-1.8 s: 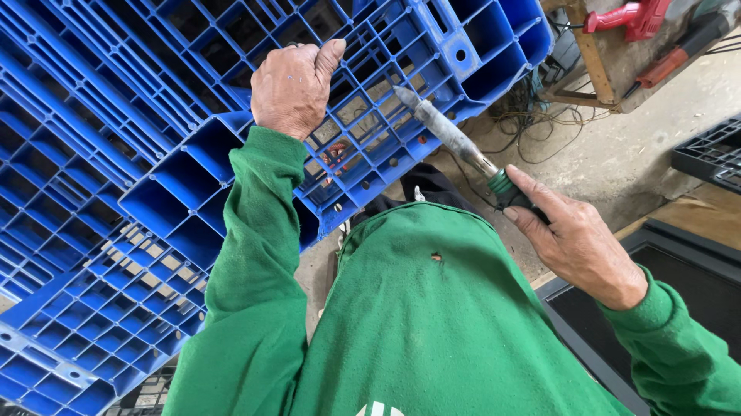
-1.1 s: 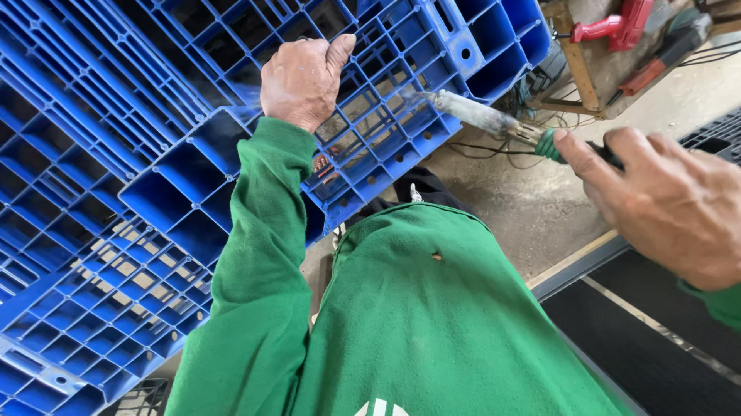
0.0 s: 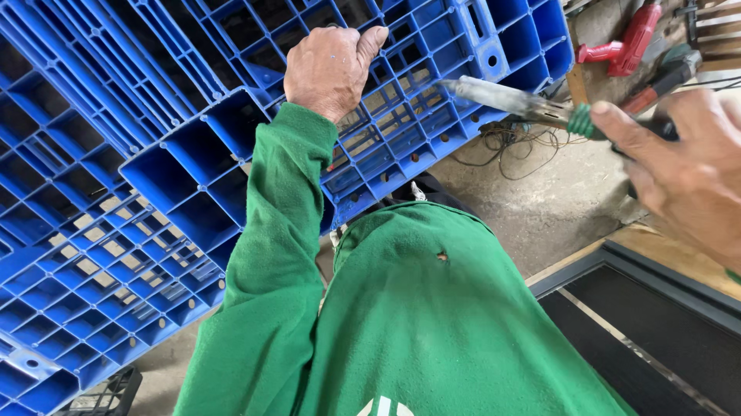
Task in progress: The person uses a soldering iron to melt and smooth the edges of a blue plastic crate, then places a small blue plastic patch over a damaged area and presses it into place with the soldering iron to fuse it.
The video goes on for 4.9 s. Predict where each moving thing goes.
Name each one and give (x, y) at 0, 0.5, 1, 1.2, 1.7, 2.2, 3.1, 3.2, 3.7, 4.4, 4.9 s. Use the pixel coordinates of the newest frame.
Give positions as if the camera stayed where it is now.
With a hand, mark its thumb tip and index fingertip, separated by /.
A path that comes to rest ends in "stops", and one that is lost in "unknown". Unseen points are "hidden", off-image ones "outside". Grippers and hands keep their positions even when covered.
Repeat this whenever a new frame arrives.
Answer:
soldering iron with green and black handle: (553, 114) (483, 171) (522, 149) (521, 151) (493, 173) (489, 174) (538, 141) (525, 144) (502, 133) (527, 213) (587, 217)
left hand: (387, 32)/(349, 71) (384, 35)/(346, 67) (384, 35)/(343, 74) (387, 34)/(345, 72) (383, 37)/(345, 74) (383, 35)/(346, 72) (383, 34)/(345, 73) (384, 32)/(348, 72) (384, 36)/(350, 74) (286, 171)/(277, 161) (368, 266)/(336, 238)
right hand: (622, 150)/(585, 104) (513, 227)/(507, 187) (547, 210)/(555, 161) (551, 211)/(549, 168) (532, 224)/(520, 186) (522, 222)/(515, 179) (636, 192)/(584, 142) (618, 180)/(573, 148) (591, 167)/(546, 132) (527, 282)/(519, 250) (576, 289)/(557, 250)

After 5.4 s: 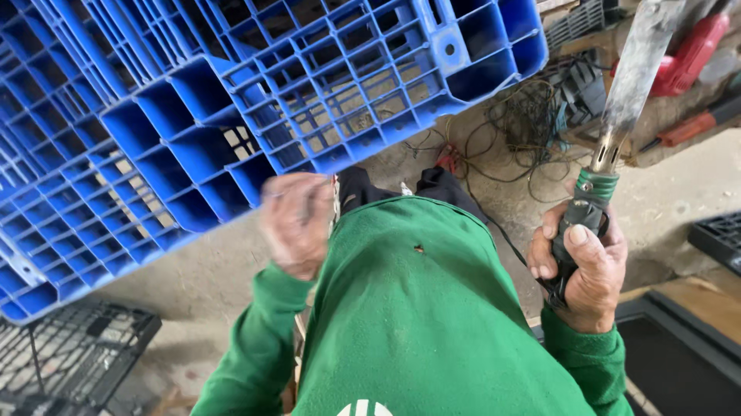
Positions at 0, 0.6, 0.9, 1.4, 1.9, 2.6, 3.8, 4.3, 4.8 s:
soldering iron with green and black handle: (606, 154) (552, 151) (554, 150) (560, 153) (510, 172) (452, 168) (455, 155) stops
left hand: (331, 190)/(321, 179) (418, 119)/(415, 115) (428, 92)/(418, 80) (423, 84)/(418, 74) (422, 51)/(422, 47) (531, 30)/(526, 28) (536, 46)/(547, 36) (533, 61)/(551, 60) (534, 54)/(550, 51)
right hand: (578, 234)/(571, 191) (558, 225)/(546, 206) (555, 220)/(546, 199) (552, 221)/(543, 194) (488, 239)/(508, 196) (428, 223)/(445, 193) (425, 205)/(447, 176) (423, 210)/(447, 182) (423, 208)/(441, 174)

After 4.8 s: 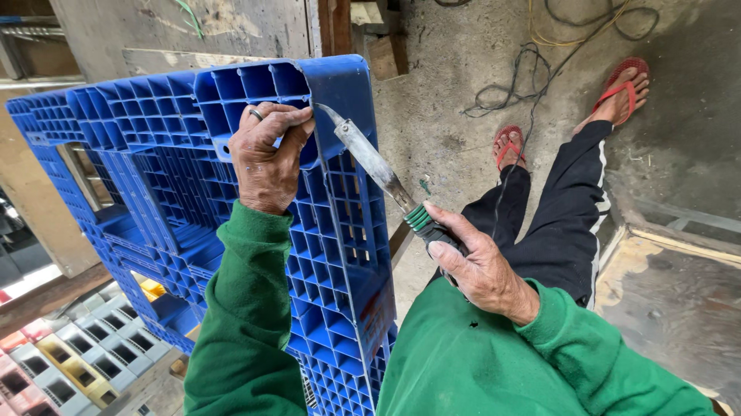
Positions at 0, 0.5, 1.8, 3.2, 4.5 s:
soldering iron with green and black handle: (402, 199) (402, 202) (401, 207) (402, 214) (405, 223)
right hand: (434, 252)/(425, 211) (434, 257)/(425, 215) (433, 262)/(423, 219) (435, 268)/(424, 226) (437, 275)/(425, 233)

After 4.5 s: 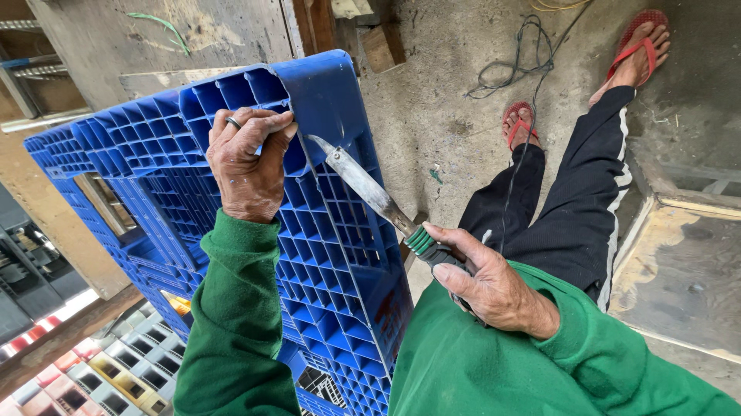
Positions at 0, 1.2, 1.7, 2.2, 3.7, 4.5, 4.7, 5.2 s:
left hand: (298, 124)/(292, 116) (302, 126)/(302, 108) (306, 129)/(308, 106) (307, 127)/(307, 103) (311, 137)/(301, 122) (320, 144)/(311, 128) stops
right hand: (440, 274)/(425, 229) (441, 271)/(426, 228) (440, 270)/(427, 227) (441, 270)/(426, 227) (437, 263)/(412, 240) (435, 242)/(411, 221) (434, 243)/(410, 229) (440, 249)/(418, 222)

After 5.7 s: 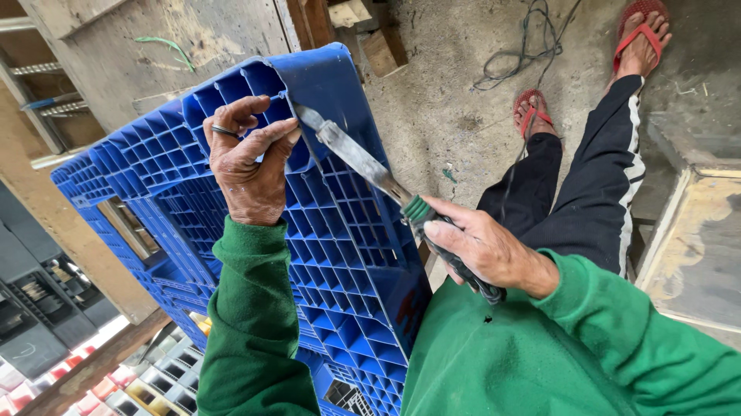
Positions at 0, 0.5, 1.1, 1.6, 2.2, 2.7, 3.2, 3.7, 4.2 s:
soldering iron with green and black handle: (398, 193) (396, 190) (402, 218) (410, 219) (404, 219) (394, 198) (392, 189) (389, 182) (393, 182)
left hand: (307, 139)/(296, 121) (306, 140)/(294, 124) (304, 139)/(292, 122) (300, 139)/(289, 123) (297, 138)/(285, 123) (295, 141)/(282, 125) (290, 145)/(277, 130) (286, 137)/(273, 123) (288, 136)/(281, 123)
right hand: (432, 232)/(413, 205) (427, 227)/(410, 200) (436, 254)/(419, 228) (443, 253)/(419, 232) (437, 250)/(413, 230) (426, 230)/(407, 206) (425, 223)/(407, 199) (423, 214)/(404, 194) (424, 216)/(406, 187)

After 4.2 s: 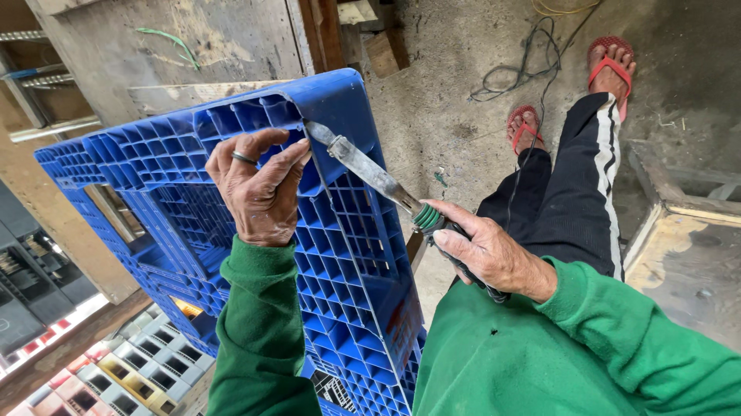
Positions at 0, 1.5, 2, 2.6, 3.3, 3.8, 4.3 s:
soldering iron with green and black handle: (409, 202) (410, 230) (422, 210) (407, 208) (408, 208) (409, 216) (412, 231)
right hand: (439, 238)/(421, 207) (441, 264)/(424, 234) (438, 263)/(430, 239) (428, 250)/(413, 233) (432, 243)/(418, 234) (434, 250)/(425, 243) (435, 261)/(424, 245)

